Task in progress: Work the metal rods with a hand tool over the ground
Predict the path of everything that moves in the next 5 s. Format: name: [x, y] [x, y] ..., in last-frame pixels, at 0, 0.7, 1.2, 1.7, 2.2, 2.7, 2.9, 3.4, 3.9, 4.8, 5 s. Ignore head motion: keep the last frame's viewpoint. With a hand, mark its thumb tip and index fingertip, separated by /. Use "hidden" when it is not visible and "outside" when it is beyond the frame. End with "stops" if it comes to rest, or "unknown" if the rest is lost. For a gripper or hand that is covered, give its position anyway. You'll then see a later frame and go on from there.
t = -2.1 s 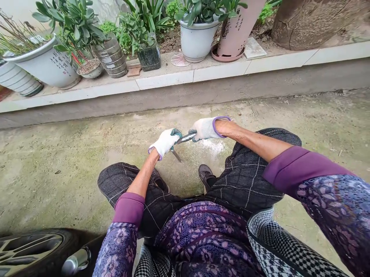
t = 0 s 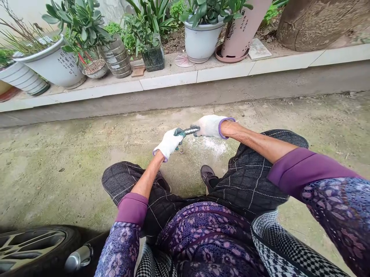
long rod wrapped with silver wire: [191, 130] [184, 120] [185, 121] [186, 121] [176, 111] [184, 126] [187, 131] [175, 116] [176, 121] [161, 109] [163, 119]
short brown rod: hidden [177, 150] [180, 153] [176, 156] [177, 151] [180, 153] [175, 157] [179, 151] [169, 157] [167, 157] [164, 157]
left hand: [185, 135]/[185, 137] [182, 131]/[183, 131] [183, 140]/[184, 139] [181, 130]/[182, 129] [174, 126]/[175, 125] [178, 136]/[179, 134] [177, 133]/[178, 132] [173, 127]/[173, 125] [169, 125]/[169, 125] [161, 128]/[161, 127] [161, 129]/[162, 128]
right hand: [196, 135]/[197, 133] [190, 128]/[187, 124] unknown

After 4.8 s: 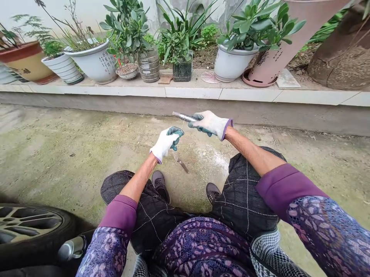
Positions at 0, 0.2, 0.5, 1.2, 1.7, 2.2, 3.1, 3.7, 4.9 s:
long rod wrapped with silver wire: [186, 117] [186, 127] [194, 147] [187, 124] [190, 127] [195, 147] [188, 131] [193, 122] [191, 126]
short brown rod: [182, 165] [178, 164] [186, 164] [182, 168] [187, 162] [186, 164] [179, 166] [187, 167] [185, 173]
left hand: [182, 135]/[182, 135] [181, 136]/[182, 135] [184, 144]/[186, 143] [185, 133]/[185, 133] [186, 135]/[186, 136] [188, 147]/[189, 145] [188, 137]/[183, 138] [190, 137]/[191, 137] [188, 138]/[189, 138]
right hand: [189, 127]/[190, 126] [191, 136]/[191, 134] [201, 153]/[202, 151] [192, 132]/[192, 129] [193, 137]/[192, 134] unknown

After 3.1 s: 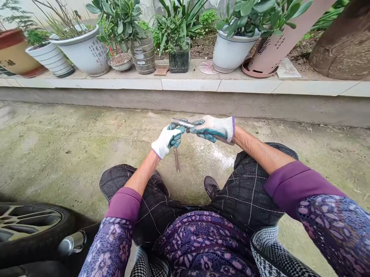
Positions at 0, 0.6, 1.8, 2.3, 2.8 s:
long rod wrapped with silver wire: [185, 124] [190, 115] [188, 119] [191, 124] [194, 129]
short brown rod: [176, 160] [184, 161] [183, 167] [178, 165] [182, 160]
left hand: [186, 131]/[180, 131] [187, 130]/[188, 131] [185, 132]/[187, 131] [186, 140]/[189, 139] [189, 138]/[191, 138]
right hand: [189, 132]/[189, 133] [192, 124]/[193, 125] [190, 126]/[192, 128] unknown

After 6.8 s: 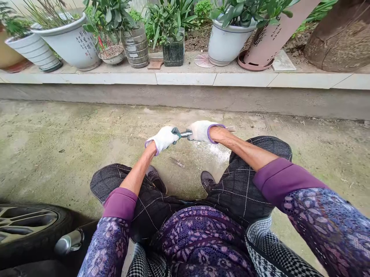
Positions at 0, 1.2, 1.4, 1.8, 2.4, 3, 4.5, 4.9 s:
long rod wrapped with silver wire: [185, 133] [189, 135] [184, 127] [178, 122] [183, 128] [183, 117] [193, 143] [183, 117]
short brown rod: [177, 162] [181, 151] [178, 155] [176, 161] [177, 157] [176, 163] [172, 173] [180, 157]
left hand: [181, 132]/[180, 132] [182, 138]/[182, 139] [180, 132]/[178, 134] [177, 130]/[176, 130] [181, 134]/[183, 128] [174, 123]/[174, 123] [187, 148]/[186, 148] [182, 133]/[185, 132]
right hand: [188, 140]/[191, 138] [188, 138]/[186, 138] [187, 133]/[184, 132] [179, 129]/[181, 128] [187, 134]/[186, 139] [186, 123]/[187, 120] [191, 147]/[193, 147] [185, 124]/[187, 123]

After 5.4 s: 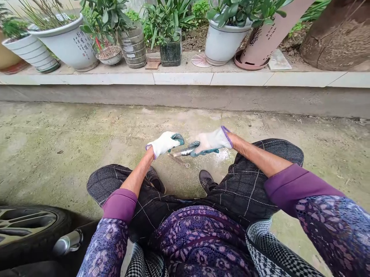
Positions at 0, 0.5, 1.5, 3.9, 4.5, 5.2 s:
long rod wrapped with silver wire: [183, 121] [186, 125] [189, 137] [179, 124] [185, 132] [183, 126]
short brown rod: [178, 160] [172, 163] [176, 157] [167, 162] [176, 157] [167, 155]
left hand: [181, 145]/[182, 144] [181, 137]/[185, 135] [181, 140]/[182, 140] [176, 131]/[176, 131] [180, 138]/[180, 137] [180, 133]/[179, 132]

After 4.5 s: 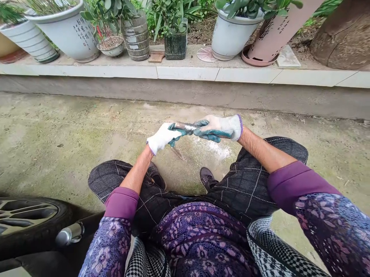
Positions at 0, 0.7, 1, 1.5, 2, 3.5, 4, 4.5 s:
long rod wrapped with silver wire: [189, 128] [186, 122] [184, 111] [192, 142] [189, 121] [181, 128] [190, 137] [182, 122]
short brown rod: [179, 153] [170, 151] [175, 152] [176, 150] [177, 148] [170, 153] [174, 156] hidden
left hand: [183, 134]/[184, 133] [183, 129]/[183, 129] [182, 128]/[183, 128] [183, 137]/[183, 134] [176, 125]/[176, 125] [175, 137]/[178, 137] [184, 141]/[183, 140] [182, 131]/[184, 122]
right hand: [192, 136]/[196, 136] [188, 131]/[189, 128] [186, 121]/[187, 119] [194, 147]/[199, 143] [194, 127]/[196, 125] [183, 134]/[185, 134] [190, 142]/[191, 140] [187, 129]/[187, 133]

